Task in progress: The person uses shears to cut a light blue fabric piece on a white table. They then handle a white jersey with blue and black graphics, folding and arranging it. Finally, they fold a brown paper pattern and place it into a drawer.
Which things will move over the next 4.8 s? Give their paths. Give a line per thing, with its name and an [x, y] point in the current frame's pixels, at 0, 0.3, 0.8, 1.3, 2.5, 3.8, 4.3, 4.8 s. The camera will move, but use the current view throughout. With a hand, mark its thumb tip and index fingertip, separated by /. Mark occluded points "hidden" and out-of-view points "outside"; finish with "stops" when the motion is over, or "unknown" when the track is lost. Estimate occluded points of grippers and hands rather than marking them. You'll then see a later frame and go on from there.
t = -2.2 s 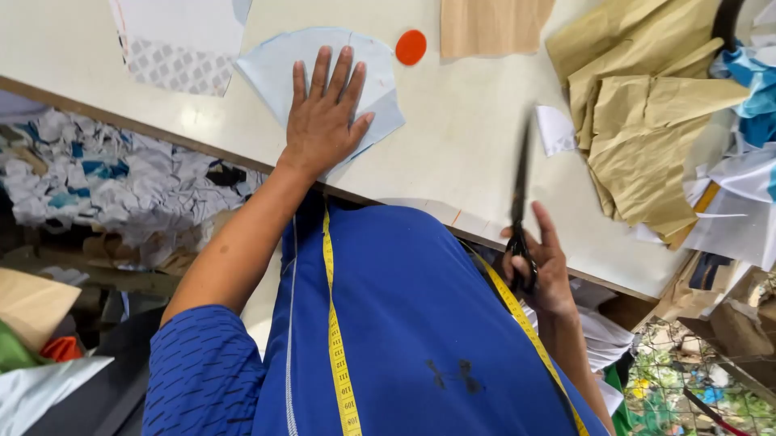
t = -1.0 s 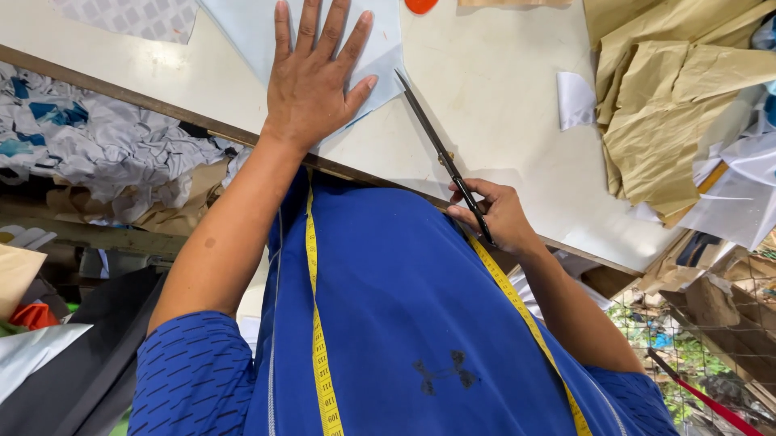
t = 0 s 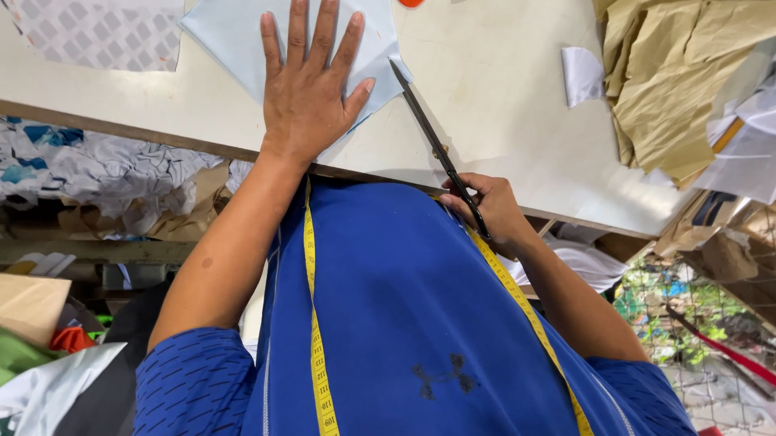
black tailor's shears: [441, 155] [424, 151] [402, 148] [394, 138] [453, 149] [451, 90] [469, 81] [475, 82]
light blue fabric piece: [297, 48] [298, 41] [300, 37] [298, 38] [301, 64] [304, 75] [315, 41] [293, 37]
white jersey with blue and black graphics: [99, 27] [99, 27] [99, 27] [99, 27] [99, 27] [99, 27] [99, 27] outside
left hand: [376, 73]/[361, 15] [374, 74]/[358, 13] [372, 71]/[358, 12] [372, 72]/[357, 13] [368, 84]/[351, 24] [361, 65]/[318, 8] [286, 119]/[287, 99] [126, 36]/[125, 14]
right hand: [439, 197]/[440, 193] [419, 196]/[421, 179] [389, 193]/[395, 181] [379, 178]/[383, 178] [459, 194]/[453, 187] [442, 148]/[453, 131] [462, 154]/[474, 99] [265, 80]/[258, 28]

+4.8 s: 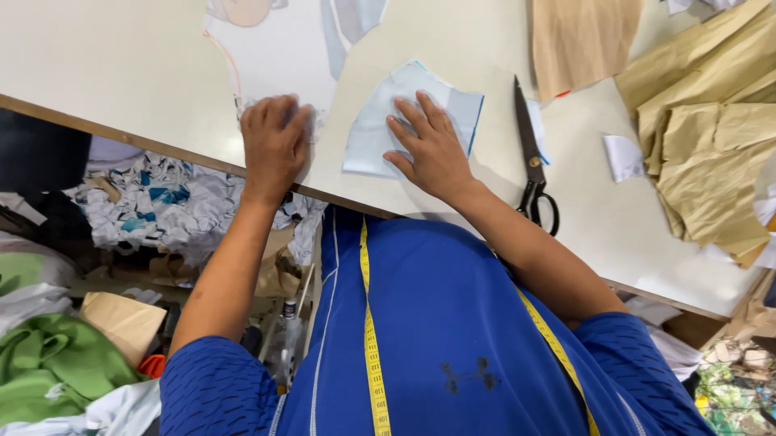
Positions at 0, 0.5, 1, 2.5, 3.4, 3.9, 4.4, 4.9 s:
light blue fabric piece: [410, 125] [392, 94] [386, 94] [370, 83] [371, 79] [375, 78] [395, 78] [391, 81]
white jersey with blue and black graphics: [285, 48] [276, 39] [269, 41] [280, 9] outside outside outside outside
left hand: [303, 122]/[308, 110] [290, 120]/[296, 109] [303, 143]/[311, 127] [310, 146]/[312, 129] [308, 147]/[312, 129] [309, 140]/[313, 125] [315, 138]/[320, 124] [314, 143]/[318, 129]
right hand: [385, 151]/[388, 119] [360, 125]/[372, 85] [352, 129]/[365, 86] [376, 25]/[378, 2] [382, 15]/outside [382, 15]/outside [322, 96]/[328, 55] [326, 96]/[334, 53]

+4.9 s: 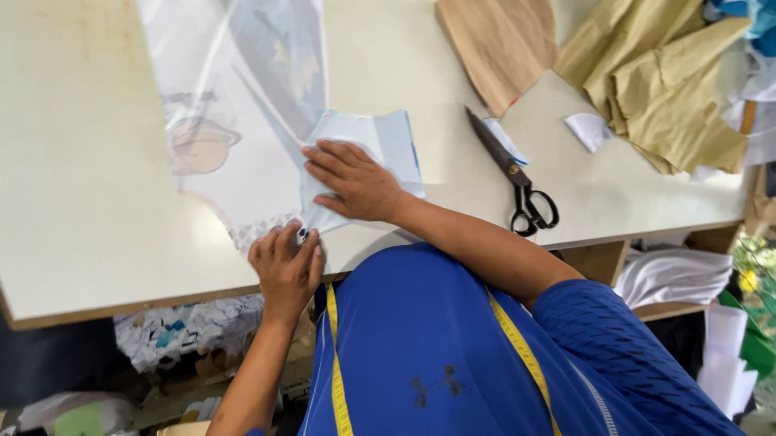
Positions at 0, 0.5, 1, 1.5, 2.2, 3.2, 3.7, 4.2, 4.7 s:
light blue fabric piece: [361, 163] [368, 171] [396, 184] [400, 180] [408, 178] [408, 189] [406, 188] [406, 185] [401, 193]
white jersey with blue and black graphics: [242, 91] [250, 109] [282, 137] [289, 147] [291, 156] [294, 166] [294, 166] [292, 157] [291, 149]
left hand: [317, 247]/[316, 233] [335, 257]/[328, 241] [372, 269]/[361, 251] [348, 272]/[344, 259] [357, 272]/[355, 257] [363, 271]/[360, 256] stops
right hand: [310, 201]/[302, 164] [325, 207]/[313, 173] [354, 218]/[344, 187] [357, 220]/[347, 189] [366, 213]/[358, 180] [369, 243]/[372, 239] [368, 243]/[371, 236] [372, 236]/[371, 227] [385, 148]/[385, 146]

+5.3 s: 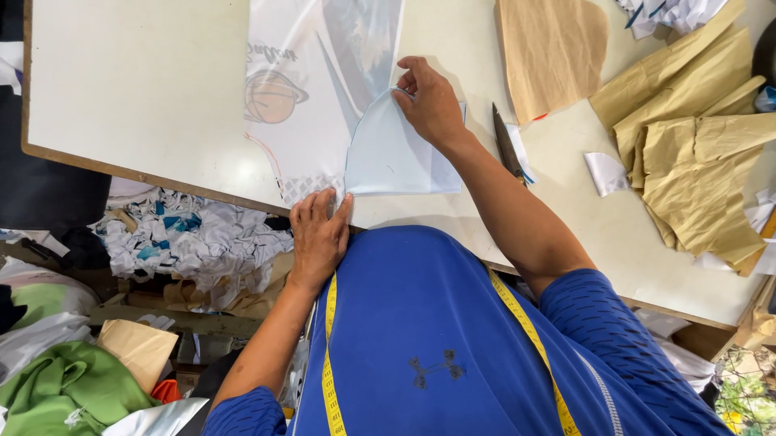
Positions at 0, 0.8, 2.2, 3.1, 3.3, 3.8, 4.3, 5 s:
light blue fabric piece: [400, 148] [402, 146] [415, 137] [457, 143] [456, 151] [415, 166] [453, 148] [426, 152]
white jersey with blue and black graphics: [318, 67] [318, 70] [331, 36] [319, 36] [309, 35] [304, 23] [319, 47] [334, 39]
left hand: [341, 218]/[349, 197] [341, 221]/[350, 197] [349, 214]/[356, 192] [307, 193]/[306, 186] [264, 182]/[265, 177] [253, 164]/[253, 161] [268, 207]/[274, 205] [271, 81]/[272, 73]
right hand: [397, 94]/[400, 69] [400, 90]/[405, 63] [415, 160]/[420, 135] [448, 168]/[469, 151] [409, 185]/[431, 171] [377, 217]/[400, 202] [409, 212]/[433, 184] [379, 213]/[390, 188]

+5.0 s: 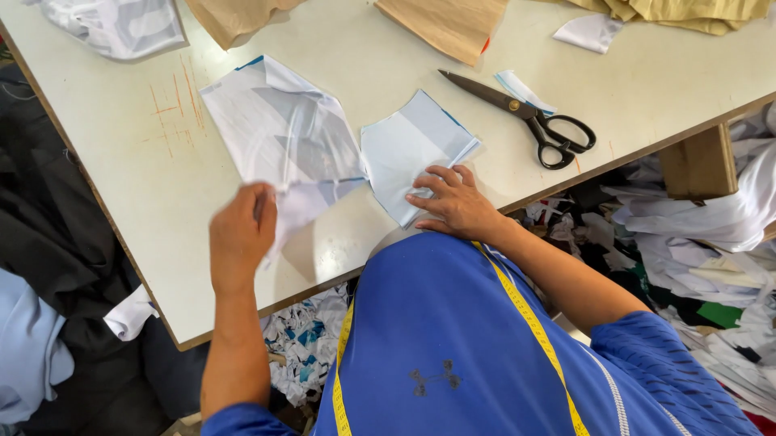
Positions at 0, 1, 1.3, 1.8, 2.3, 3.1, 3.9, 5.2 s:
light blue fabric piece: [413, 153] [415, 147] [415, 148] [427, 138] [428, 138] [380, 143] [365, 146] [365, 148]
white jersey with blue and black graphics: [285, 139] [289, 150] [290, 149] [299, 160] [303, 160] [234, 144] [242, 160] [247, 172]
left hand: [269, 198]/[266, 193] [322, 247]/[328, 241] [320, 249]/[326, 244] [361, 265]/[366, 258] [345, 181]/[334, 157] [324, 217]/[312, 208] [338, 227]/[336, 233] [330, 247]/[308, 231]
right hand: [415, 224]/[410, 200] [414, 227]/[406, 195] [415, 228]/[406, 196] [416, 223]/[413, 185] [418, 212]/[417, 183] [380, 218]/[373, 188] [368, 215]/[361, 207] [336, 231]/[333, 216]

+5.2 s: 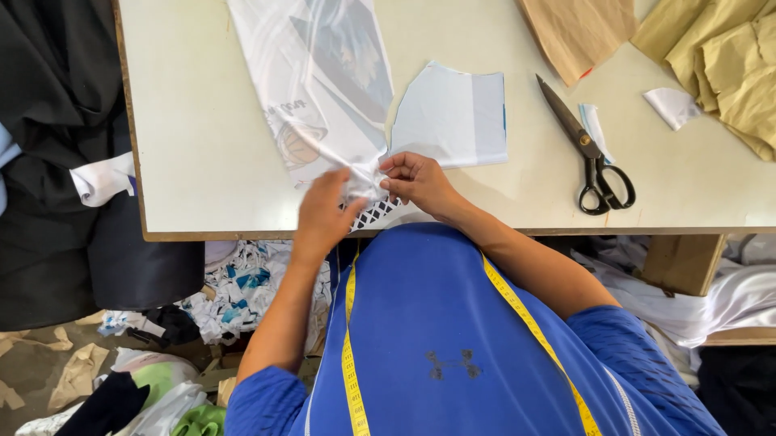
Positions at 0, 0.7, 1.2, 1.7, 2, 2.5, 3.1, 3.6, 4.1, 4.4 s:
light blue fabric piece: [449, 116] [448, 118] [437, 128] [434, 125] [434, 126] [439, 126] [452, 130] stops
white jersey with blue and black graphics: [321, 85] [291, 103] [293, 93] [293, 100] [293, 99] [296, 93] [303, 91] [310, 99] [308, 105] [308, 106]
left hand: [369, 197]/[353, 173] [333, 161]/[337, 140] [382, 120]/[378, 84] [384, 119]/[381, 84] [384, 121]/[382, 87] [400, 135]/[399, 101] [416, 140]/[415, 108] [205, 170]/[190, 171] [212, 175]/[205, 183] [212, 177]/[207, 185]
right hand: [381, 185]/[382, 169] [410, 157]/[411, 130] [414, 181]/[402, 152] [410, 176]/[399, 146] [409, 172]/[403, 141] [401, 149]/[404, 112] [417, 153]/[421, 117] stops

